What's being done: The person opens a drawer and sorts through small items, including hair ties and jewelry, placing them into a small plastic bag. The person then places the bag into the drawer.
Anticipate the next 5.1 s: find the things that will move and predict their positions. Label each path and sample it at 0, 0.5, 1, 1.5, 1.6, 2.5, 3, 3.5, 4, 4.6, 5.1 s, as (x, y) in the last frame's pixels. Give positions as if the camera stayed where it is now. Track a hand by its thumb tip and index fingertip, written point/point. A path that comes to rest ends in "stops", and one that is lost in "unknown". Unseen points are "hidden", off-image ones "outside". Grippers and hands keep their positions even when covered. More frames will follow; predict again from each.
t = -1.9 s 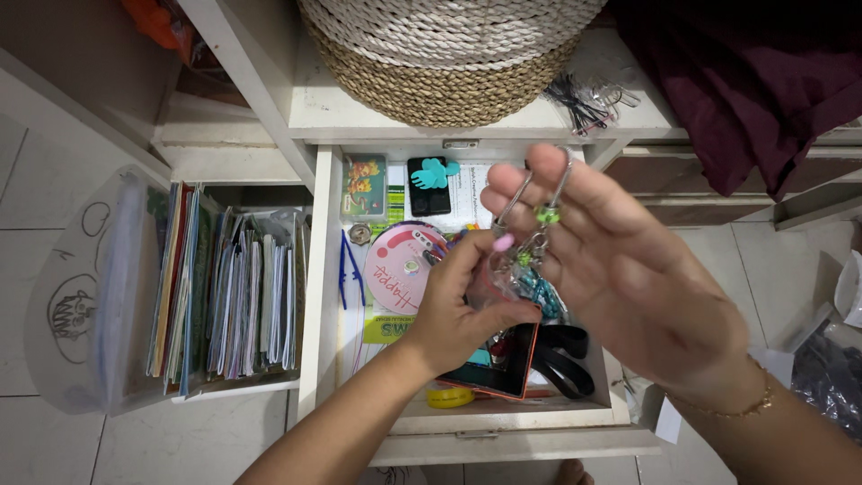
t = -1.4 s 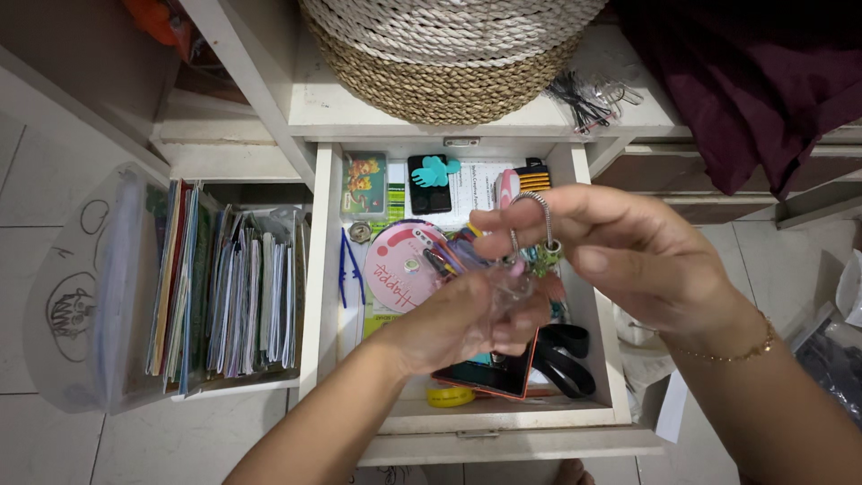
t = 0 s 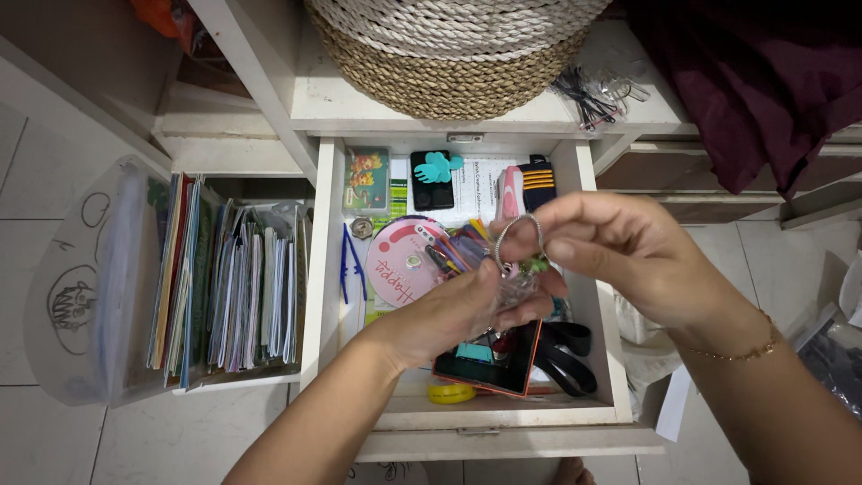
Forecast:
small clear zip bag for jewelry: (512, 287) (505, 296) (498, 299) (505, 301) (507, 301) (529, 302) (522, 282) (467, 242) (475, 234) (477, 236) (472, 241)
silver bracelet with green beads: (520, 249) (507, 274) (505, 270) hidden hidden hidden hidden hidden hidden hidden hidden
left hand: (487, 255)/(558, 290) (493, 267)/(548, 288) (503, 265)/(544, 269) (505, 267)/(537, 288) (520, 279)/(543, 277) (472, 245)/(560, 269) (510, 274)/(552, 280) (443, 231)/(502, 212) (450, 230)/(509, 218) (450, 232)/(511, 218) (446, 231)/(504, 209)
right hand: (557, 247)/(524, 233) (531, 323)/(521, 285) (517, 315)/(511, 297) (520, 310)/(515, 313) (519, 320)/(515, 303) (559, 325)/(559, 302) (542, 280)/(541, 261) (515, 325)/(508, 307) (469, 335)/(460, 329) (467, 339)/(463, 332) (492, 359)/(483, 340)

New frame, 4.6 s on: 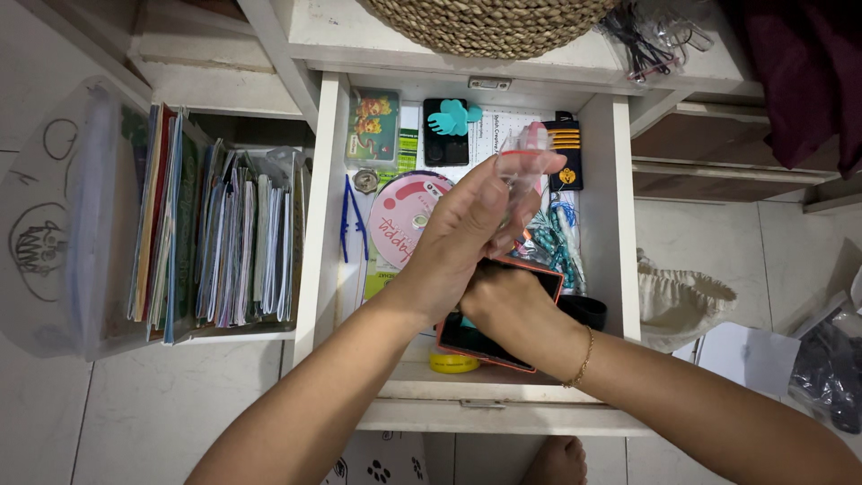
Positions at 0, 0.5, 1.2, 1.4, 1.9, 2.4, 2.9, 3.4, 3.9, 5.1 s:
small clear zip bag for jewelry: (520, 191) (512, 197) (511, 197) (517, 200) (572, 229) (586, 248) (578, 248) (560, 241) (555, 243) (538, 237)
small red trinket with white beads: hidden hidden (610, 284) (635, 251) (661, 202) (647, 197) (616, 212) (580, 227) hidden hidden
left hand: (494, 183)/(558, 173) (487, 182)/(550, 163) (492, 173)/(547, 167) (501, 175)/(554, 170) (558, 221)/(597, 228) (570, 246)/(607, 252) (563, 241)/(609, 257) (544, 226)/(599, 224) (544, 221)/(594, 211) (518, 200)/(563, 221)
right hand: (479, 304)/(475, 297) (509, 328)/(500, 307) (610, 273)/(583, 259) (645, 236)/(619, 224) (677, 204)/(658, 192) (665, 201)/(666, 184) (643, 211)/(654, 201) (615, 214)/(604, 205) (581, 240)/(567, 225) (569, 212)/(561, 197)

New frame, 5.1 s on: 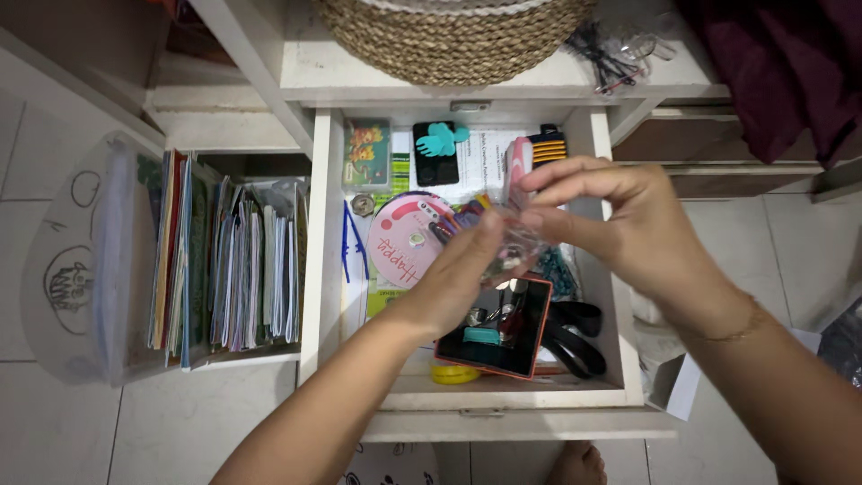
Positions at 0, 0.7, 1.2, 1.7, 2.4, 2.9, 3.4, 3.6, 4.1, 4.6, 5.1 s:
small clear zip bag for jewelry: (512, 248) (521, 248) (512, 245) (508, 241) (505, 265) (510, 263) (508, 264) (506, 267) (511, 252) (504, 268) (508, 276)
left hand: (488, 214)/(540, 231) (506, 221)/(549, 241) (496, 217)/(546, 208) (486, 215)/(550, 199) (488, 211)/(559, 203) (491, 218)/(560, 221) (500, 221)/(550, 205) (492, 220)/(553, 201) (492, 225)/(548, 196) (493, 229)/(542, 186) (508, 228)/(540, 189)
right hand: (537, 223)/(528, 209) (537, 236)/(525, 229) (523, 251)/(513, 233) (511, 256)/(519, 225) (513, 270)/(523, 235) (526, 245)/(526, 223) (510, 285)/(515, 254) (514, 266)/(529, 232) (537, 253)/(533, 225) (507, 282)/(503, 246) (510, 298)/(507, 274)

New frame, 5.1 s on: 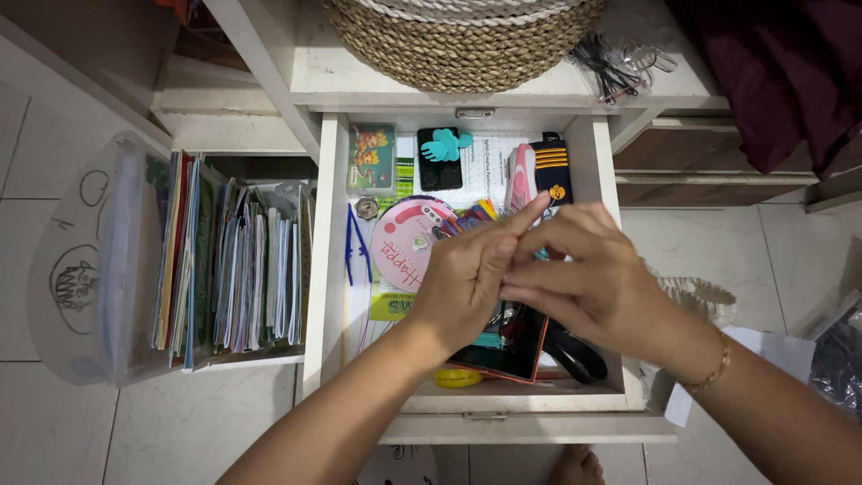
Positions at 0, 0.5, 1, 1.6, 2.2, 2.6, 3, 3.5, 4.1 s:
small clear zip bag for jewelry: (512, 281) (516, 289) (521, 290) (536, 270) (521, 272) (534, 264) stops
left hand: (514, 234)/(544, 196) (523, 245)/(558, 221) (529, 249)/(539, 254) (540, 264)/(543, 219) (521, 244)/(529, 231) (527, 257)/(536, 223) (543, 274)/(551, 221) (541, 266)/(536, 198) (541, 259)/(537, 211)
right hand: (514, 303)/(511, 279) (521, 289)/(528, 274) (559, 283)/(554, 273) (573, 271)/(562, 246) (552, 275)/(547, 256) (569, 249)/(564, 241) (579, 245)/(569, 233) (562, 267)/(558, 231) (568, 270)/(570, 252)

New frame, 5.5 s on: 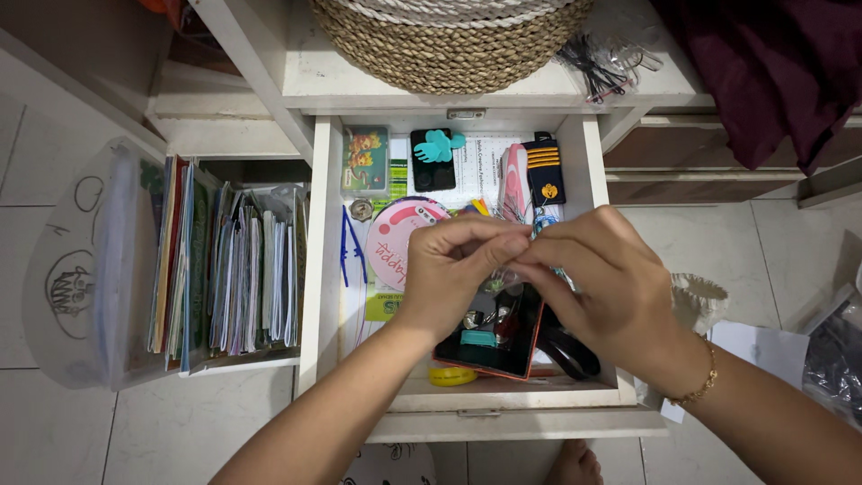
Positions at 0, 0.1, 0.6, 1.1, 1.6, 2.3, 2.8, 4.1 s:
small clear zip bag for jewelry: (509, 275) (510, 275) (507, 275) (523, 276) (545, 265) (539, 265) (554, 236) (672, 44)
left hand: (515, 243)/(522, 233) (517, 245)/(527, 234) (517, 238)/(527, 231) (525, 250)/(537, 241) (534, 265)/(539, 247) (532, 256)/(529, 243) (511, 241)/(527, 221) (484, 218)/(488, 194)
right hand: (515, 271)/(529, 251) (516, 267)/(531, 249) (516, 262)/(529, 254) (544, 257)/(547, 243) (583, 249)/(566, 215) (550, 263)/(553, 252) (597, 223)/(596, 222) (612, 103)/(606, 90)

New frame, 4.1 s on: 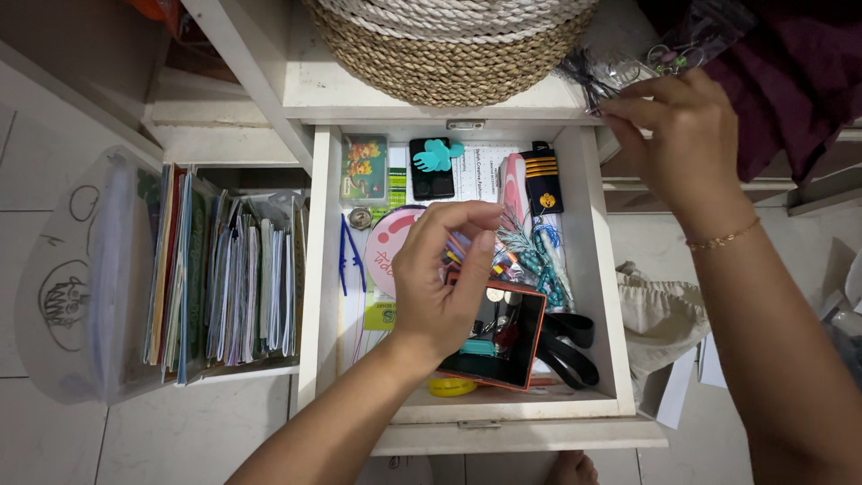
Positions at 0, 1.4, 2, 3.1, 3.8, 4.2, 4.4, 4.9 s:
clear bag of black hairpins: (590, 81) (531, 284) (476, 243) (490, 269) (506, 286) (480, 261) (477, 256) (463, 242)
thin dark hairpin: hidden hidden hidden (624, 279) (533, 287) hidden hidden hidden
left hand: (488, 235)/(492, 211) (544, 314)/(559, 250) (508, 275)/(498, 210) (549, 320)/(524, 236) (562, 335)/(536, 248) (534, 284)/(516, 222) (515, 273)/(524, 225) (494, 270)/(496, 208)
right hand: (613, 119)/(607, 107) (604, 285)/(575, 274) (510, 339)/(492, 324) (654, 294)/(654, 263) (562, 304)/(548, 274) (509, 312)/(505, 256) (518, 294)/(517, 254) (486, 340)/(482, 334)

